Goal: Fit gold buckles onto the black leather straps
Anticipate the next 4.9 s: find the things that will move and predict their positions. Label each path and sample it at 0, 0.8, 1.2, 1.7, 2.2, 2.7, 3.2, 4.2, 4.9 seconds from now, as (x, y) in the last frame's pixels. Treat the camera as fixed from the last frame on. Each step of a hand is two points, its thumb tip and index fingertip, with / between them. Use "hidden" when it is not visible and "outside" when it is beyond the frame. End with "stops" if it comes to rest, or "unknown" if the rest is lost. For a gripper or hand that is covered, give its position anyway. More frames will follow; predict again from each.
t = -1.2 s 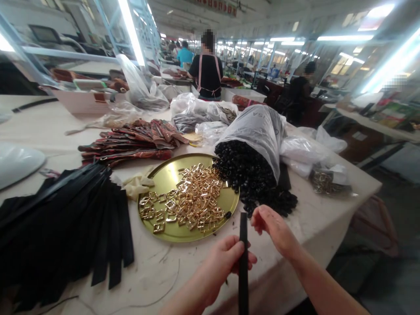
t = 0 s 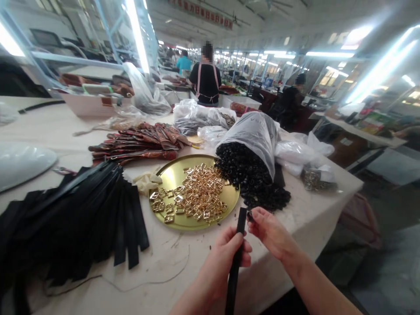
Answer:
black leather strap: (236, 262) (254, 295) (247, 246) (225, 225) (206, 255) (233, 274) (232, 273) (234, 236) (242, 260)
small black keeper loop: (250, 216) (263, 233) (251, 240) hidden hidden hidden hidden hidden hidden
gold buckle: hidden hidden hidden hidden (225, 200) (244, 235) (248, 236) (244, 235) (250, 246)
left hand: (243, 233)/(245, 233) (261, 259)/(262, 254) (248, 249)/(250, 260) (225, 228)/(226, 225) (217, 223)/(214, 229) (246, 234)/(241, 239) (247, 237)/(242, 241) (246, 236)/(242, 239) (249, 257)/(251, 269)
right hand: (254, 214)/(252, 215) (266, 231)/(264, 234) (253, 240)/(250, 234) (235, 213)/(234, 204) (226, 200)/(224, 204) (246, 236)/(245, 237) (255, 244)/(251, 237) (251, 234)/(247, 235) (255, 253)/(256, 241)

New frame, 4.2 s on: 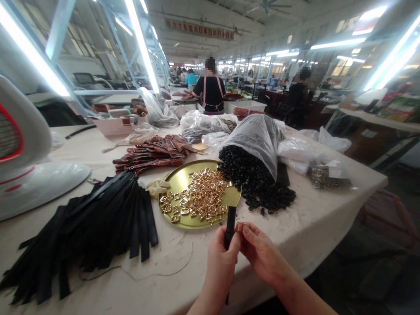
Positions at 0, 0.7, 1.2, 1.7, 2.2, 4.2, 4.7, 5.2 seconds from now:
black leather strap: (230, 232) (235, 253) (231, 264) (235, 245) (247, 249) (246, 244) (245, 236) (244, 230)
gold buckle: (237, 230) (243, 240) (240, 237) (239, 236) hidden hidden hidden hidden
left hand: (240, 231)/(238, 234) (242, 250)/(244, 262) (245, 237)/(243, 245) (245, 236)/(239, 247) (247, 249)/(237, 259) unknown
right hand: (244, 229)/(241, 230) (247, 247)/(249, 236) (246, 235)/(245, 238) (247, 243)/(245, 244) (253, 264)/(245, 254) (257, 238)/(254, 242) unknown

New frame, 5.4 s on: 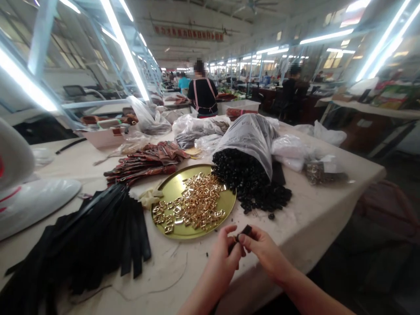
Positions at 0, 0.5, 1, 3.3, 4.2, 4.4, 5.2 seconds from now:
black leather strap: (236, 243) (239, 253) (235, 279) (220, 241) (199, 243) stops
gold buckle: hidden (247, 260) (246, 276) (242, 240) (242, 233) stops
black leather strap: hidden hidden hidden hidden (224, 269) (227, 271) (241, 260)
small black keeper loop: hidden hidden hidden hidden (254, 208) (253, 209) (247, 243)
left hand: (240, 240)/(236, 231) (241, 255)/(238, 263) (240, 277)/(238, 276) unknown
right hand: (240, 235)/(241, 240) (249, 251)/(244, 260) (245, 279)/(252, 272) (249, 237)/(248, 226) (255, 209)/(253, 206) (255, 214)/(253, 208) (249, 247)/(248, 239)

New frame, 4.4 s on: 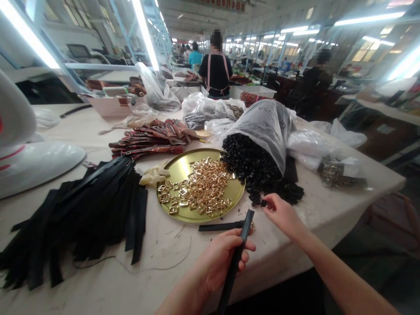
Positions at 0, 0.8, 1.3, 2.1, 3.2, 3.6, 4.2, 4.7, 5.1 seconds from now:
black leather strap: (235, 262) (250, 254) (238, 251) (225, 218) (222, 275) (223, 284) (213, 269) (222, 276) (215, 295)
small black keeper loop: (264, 203) (258, 237) (246, 245) hidden hidden hidden hidden hidden hidden
gold buckle: hidden hidden hidden hidden (245, 240) (250, 246) (243, 244) (245, 233) (250, 262)
left hand: (245, 241)/(252, 231) (250, 258)/(256, 265) (235, 251)/(238, 263) (223, 217)/(225, 227) (242, 230)/(236, 241) (251, 242)/(244, 248) (245, 238)/(239, 243) (244, 238)/(241, 243) (245, 267)/(247, 266)
right hand: (266, 209)/(263, 202) (260, 243)/(258, 234) (247, 245)/(244, 239) (226, 214)/(227, 215) (247, 248)/(248, 243) (255, 241)/(252, 251) (247, 245)/(248, 242) (249, 240)/(253, 241) (253, 272)/(245, 254)

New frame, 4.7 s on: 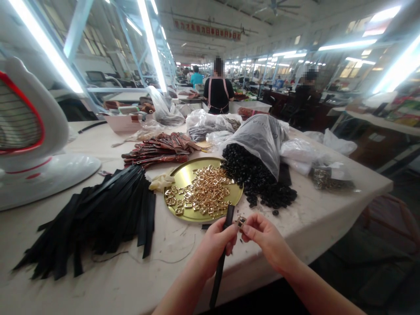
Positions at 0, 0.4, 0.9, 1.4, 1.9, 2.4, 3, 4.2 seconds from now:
black leather strap: (222, 257) (216, 270) (231, 252) (237, 230) (228, 270) (227, 274) (227, 269) (236, 240)
gold buckle: (241, 223) (245, 244) (246, 218) (239, 223) (242, 234) (245, 237) (239, 230) hidden
left hand: (240, 226)/(238, 232) (241, 248)/(242, 248) (240, 222)/(244, 229) (240, 229)/(242, 228) (245, 236)/(242, 242) (248, 240)/(245, 245) (245, 233)/(243, 240) (239, 241)/(235, 239)
right hand: (244, 227)/(248, 230) (247, 251)/(241, 239) (251, 217)/(250, 211) (240, 225)/(239, 222) (246, 228)/(248, 236) (247, 227)/(249, 237) (245, 228)/(247, 230) (247, 234)/(245, 246)

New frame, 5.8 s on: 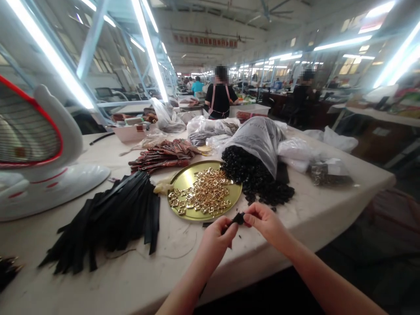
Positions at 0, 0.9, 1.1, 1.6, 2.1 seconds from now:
black leather strap: (236, 220) (234, 219) (231, 224) (238, 240) (239, 243)
gold buckle: hidden (244, 215) (236, 223) (247, 232) (256, 231)
left hand: (238, 225)/(235, 233) (235, 223)/(228, 218) (235, 223)/(227, 224) (242, 239)/(239, 240) (245, 251)/(243, 244)
right hand: (244, 216)/(246, 218) (243, 208)/(240, 219) (235, 221)/(232, 220) (245, 237)/(251, 237) (247, 239)/(247, 235)

